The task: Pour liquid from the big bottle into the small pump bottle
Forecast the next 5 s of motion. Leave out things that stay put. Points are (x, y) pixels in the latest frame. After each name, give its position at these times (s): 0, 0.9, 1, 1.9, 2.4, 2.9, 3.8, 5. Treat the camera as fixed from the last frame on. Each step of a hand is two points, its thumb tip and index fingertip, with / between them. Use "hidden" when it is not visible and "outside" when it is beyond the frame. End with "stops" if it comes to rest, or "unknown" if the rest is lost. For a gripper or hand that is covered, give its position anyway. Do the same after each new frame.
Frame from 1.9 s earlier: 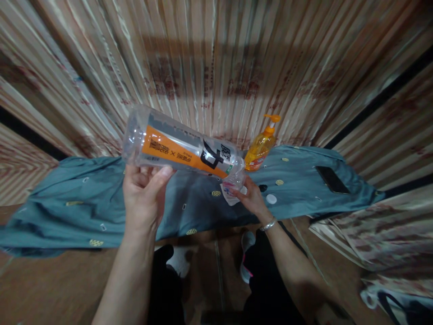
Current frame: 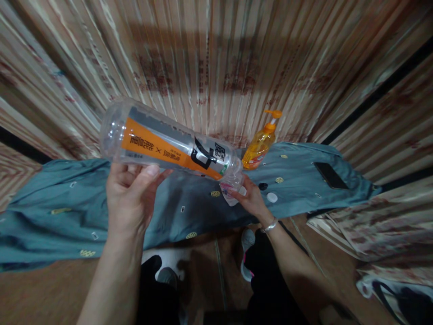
left hand: (164, 166)/(141, 177) (165, 167)/(145, 165) (164, 167)/(146, 163) (165, 167)/(144, 152) (164, 168)/(143, 150) (165, 169)/(147, 151) stops

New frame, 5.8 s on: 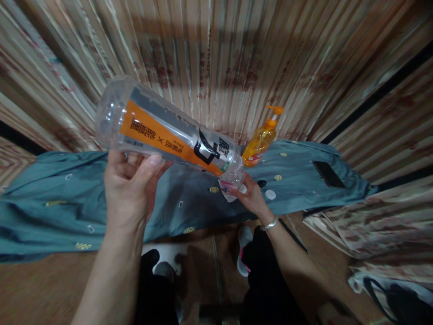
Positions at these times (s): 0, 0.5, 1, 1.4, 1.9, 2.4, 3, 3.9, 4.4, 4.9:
left hand: (164, 157)/(143, 147) (165, 160)/(143, 146) (163, 160)/(140, 154) (163, 161)/(140, 155) (164, 159)/(139, 151) (165, 158)/(142, 147) (165, 158)/(141, 144) (164, 157)/(138, 143) stops

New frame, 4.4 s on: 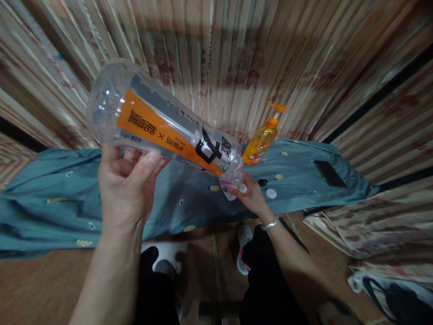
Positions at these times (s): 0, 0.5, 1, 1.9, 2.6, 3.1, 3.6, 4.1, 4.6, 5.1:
large clear bottle with orange label: (162, 123) (161, 122) (161, 121) (160, 119) (160, 118) (161, 118) (161, 117) (162, 114) stops
left hand: (162, 157)/(138, 139) (164, 156)/(139, 137) (164, 158)/(138, 136) (166, 156)/(139, 134) (167, 156)/(139, 132) (167, 155)/(138, 133) (167, 156)/(141, 136) (169, 159)/(139, 134) stops

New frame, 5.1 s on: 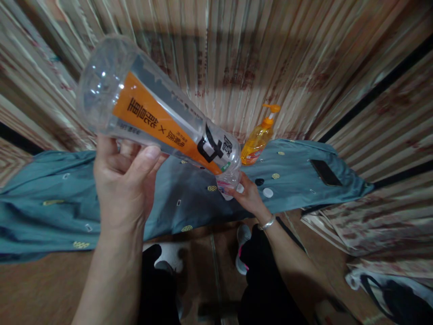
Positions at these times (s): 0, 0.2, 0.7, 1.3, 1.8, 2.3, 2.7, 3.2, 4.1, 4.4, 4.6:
large clear bottle with orange label: (156, 112) (156, 111) (157, 110) (157, 109) (155, 109) (155, 108) (154, 105) (153, 104) stops
left hand: (164, 159)/(136, 131) (165, 158)/(139, 130) (167, 158)/(142, 130) (166, 159)/(142, 130) (166, 156)/(139, 127) (166, 157)/(136, 126) (166, 155)/(138, 127) (165, 154)/(137, 126) (167, 151)/(138, 127) (166, 156)/(135, 124) (169, 148)/(132, 125)

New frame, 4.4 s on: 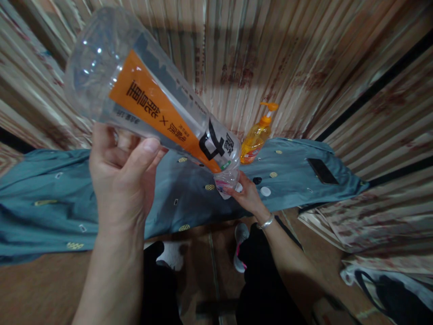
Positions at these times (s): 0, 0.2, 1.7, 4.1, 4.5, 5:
large clear bottle with orange label: (151, 97) (152, 96) (162, 146) (177, 170) (176, 172) (175, 169)
left hand: (165, 153)/(132, 120) (169, 144)/(129, 121) (134, 138)/(139, 147) (170, 184)/(178, 174) (177, 186)/(186, 181) (229, 189)/(208, 169)

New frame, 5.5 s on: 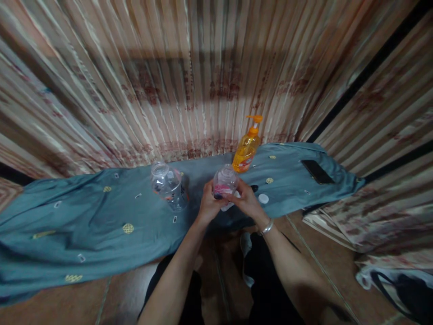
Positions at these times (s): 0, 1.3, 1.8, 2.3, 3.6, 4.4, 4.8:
small black bottle cap: (255, 188) (254, 171) (234, 165) (230, 171) (228, 169) stops
right hand: (217, 194)/(220, 182) (246, 170)/(245, 168) (235, 170)/(223, 167) (233, 173)/(225, 178) (229, 175)/(229, 173) (228, 176)/(220, 172) (226, 174)/(222, 172)

